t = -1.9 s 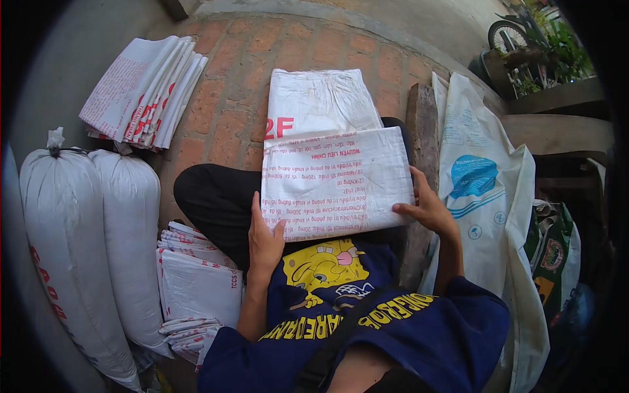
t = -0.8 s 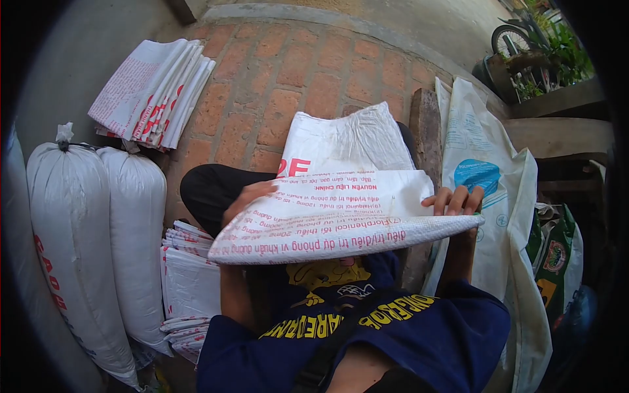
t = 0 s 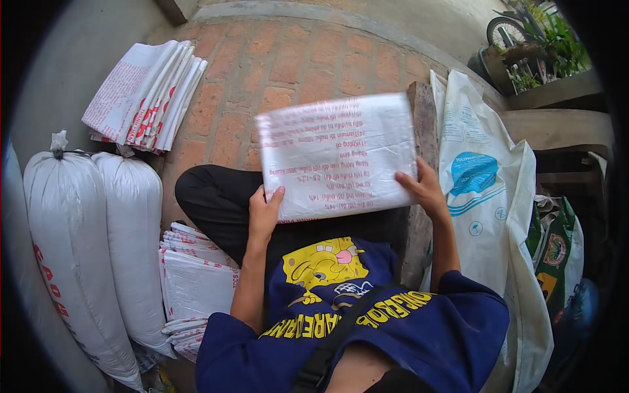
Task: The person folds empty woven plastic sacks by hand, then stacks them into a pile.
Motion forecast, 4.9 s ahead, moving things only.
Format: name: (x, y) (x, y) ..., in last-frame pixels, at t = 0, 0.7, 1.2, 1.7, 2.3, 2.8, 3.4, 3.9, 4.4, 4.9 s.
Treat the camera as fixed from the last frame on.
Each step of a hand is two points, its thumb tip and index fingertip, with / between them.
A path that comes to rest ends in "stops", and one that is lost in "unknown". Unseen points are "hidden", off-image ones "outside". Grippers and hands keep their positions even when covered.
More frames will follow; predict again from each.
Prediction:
white woven sack with red print: (337, 157) (336, 158) outside (117, 86) (118, 94) (121, 86) stops
white woven sack marked 550SF: (198, 287) (198, 287) (198, 287) (198, 287) (198, 287) (198, 287) (198, 287) (171, 327) (282, 202) (299, 190)
left hand: (283, 188)/(281, 187) (287, 151)/(290, 149) (87, 32)/(92, 27) (101, 122)/(96, 125) (129, 110)/(112, 112) (195, 172)/(188, 161) (192, 258)/(168, 262) (184, 276)/(185, 277) (346, 261)/(343, 240) (319, 137)/(295, 127)
right hand: (396, 179)/(400, 163) (393, 189)/(392, 166) (347, 16)/outside (335, 128)/(334, 117) (332, 126)/(333, 115) (332, 139)/(343, 134) (318, 142)/(332, 133) (319, 142)/(331, 134) (297, 120)/(293, 131) (325, 130)/(308, 139)

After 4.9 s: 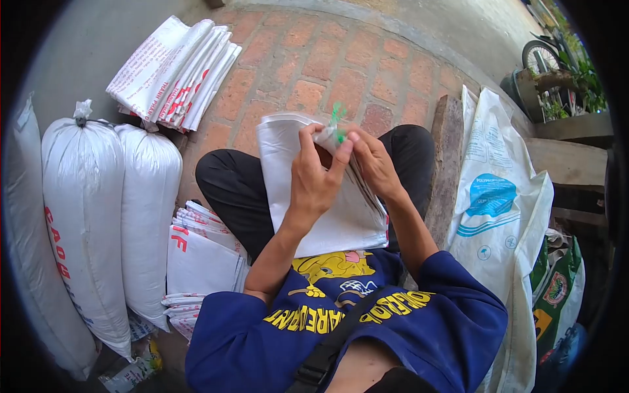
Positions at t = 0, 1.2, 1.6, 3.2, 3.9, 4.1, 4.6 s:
white woven sack marked 550SF: (319, 192) (345, 132) hidden outside (335, 86) (329, 98) (359, 108)
left hand: (346, 141)/(323, 127) (269, 64)/(280, 68) unknown
right hand: (353, 135)/(334, 140) (398, 53)/(399, 52) unknown

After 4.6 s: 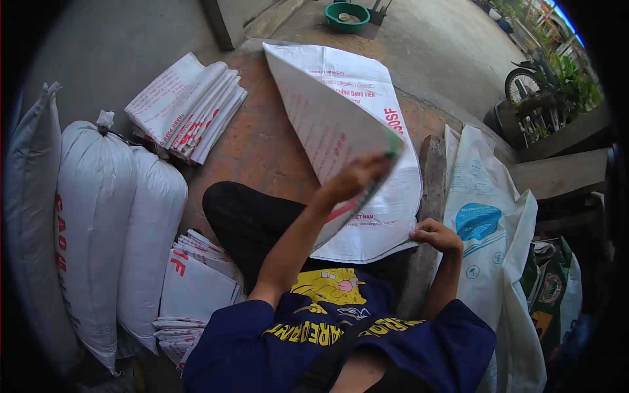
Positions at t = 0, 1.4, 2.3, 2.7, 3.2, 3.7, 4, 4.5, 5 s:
white woven sack marked 550SF: (349, 147) (364, 173) (366, 163) (363, 161) (349, 191) (342, 186) (343, 184) (338, 179) (339, 203)
left hand: (386, 168)/(391, 160) (325, 244)/(341, 238) (311, 214)/(298, 201) (301, 233)/(308, 223) (304, 243)/(309, 221) (291, 229)/(283, 208) (302, 232)/(280, 204) (281, 219)/(280, 210) (276, 237)/(284, 226)
right hand: (410, 235)/(414, 242) (409, 211)/(402, 198) (417, 208)/(433, 191) (420, 226)/(414, 206) (451, 223)/(451, 211) (401, 223)/(407, 204) (393, 226)/(405, 202) (403, 231)/(400, 221) (407, 232)/(417, 186)

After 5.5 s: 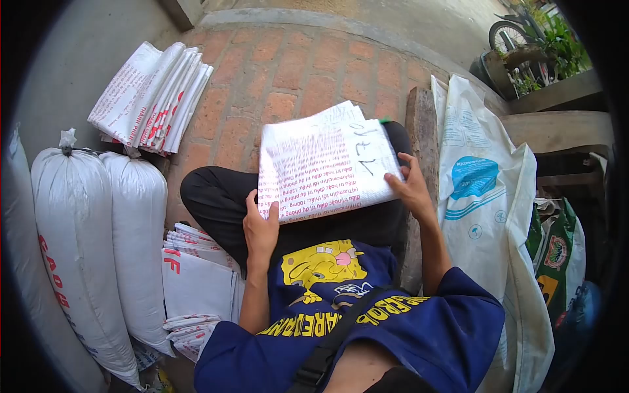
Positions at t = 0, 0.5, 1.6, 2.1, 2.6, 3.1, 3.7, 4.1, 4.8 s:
white woven sack marked 550SF: (327, 167) (324, 171) (333, 188) (304, 152) (172, 22) (133, 93) (136, 89) (138, 100) (138, 100)
left hand: (277, 203)/(258, 191) (263, 217)/(266, 201) (284, 218)/(274, 217) (258, 209)/(243, 191) (118, 84)/(113, 76) (118, 132)/(107, 135) (150, 109)/(139, 104) (194, 172)/(189, 170) (203, 250)/(177, 263)
right hand: (387, 173)/(395, 158) (395, 192)/(383, 179) (390, 181)/(398, 175) (384, 165)/(385, 147) (344, 81)/(343, 63) (356, 126)/(357, 102) (356, 124)/(357, 106) (339, 135)/(351, 131) (316, 153)/(328, 145)

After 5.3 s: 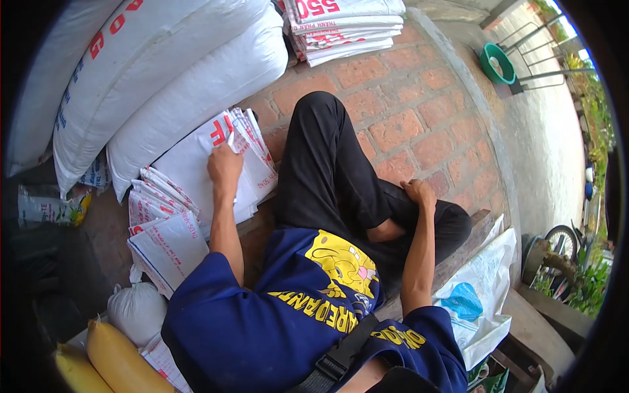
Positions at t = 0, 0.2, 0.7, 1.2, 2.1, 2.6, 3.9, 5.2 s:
white woven sack marked 551F: (208, 167) (248, 148) (411, 153) (427, 151) (446, 167) (443, 161) (442, 154) (469, 142)
left hand: (232, 153)/(225, 149) (248, 145)/(246, 131) (380, 213)/(404, 162) (376, 182)/(379, 156) (404, 159)/(404, 170) (415, 167)/(422, 160) (418, 125)/(416, 121) (437, 68)/(433, 73)
right hand: (404, 181)/(411, 186) (394, 173)/(407, 156) (442, 169)/(436, 161) (406, 188)/(403, 165) (417, 195)/(430, 189) (408, 188)/(409, 188) (398, 168)/(424, 166) (482, 154)/(473, 152)

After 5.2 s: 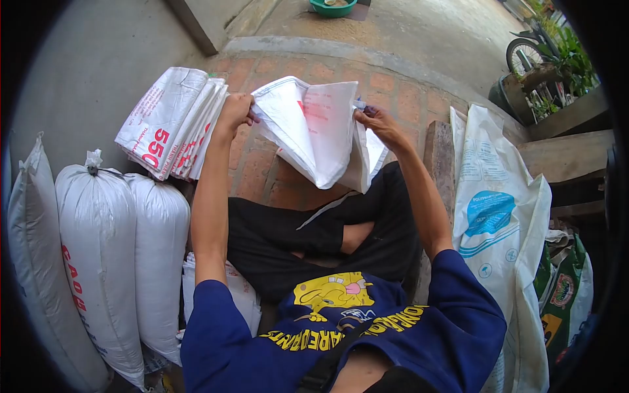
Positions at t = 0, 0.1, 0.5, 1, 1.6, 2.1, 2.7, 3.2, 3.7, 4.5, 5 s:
white woven sack marked 551F: (316, 131) (311, 138) (310, 122) outside (310, 90) outside (312, 163) (326, 130) (318, 171) (388, 188) (324, 195)
left hand: (251, 98)/(255, 105) (246, 112)/(249, 117) (232, 77)/(235, 90) unknown
right hand: (354, 110)/(350, 115) (357, 115)/(344, 118) (362, 80)/(361, 85) unknown

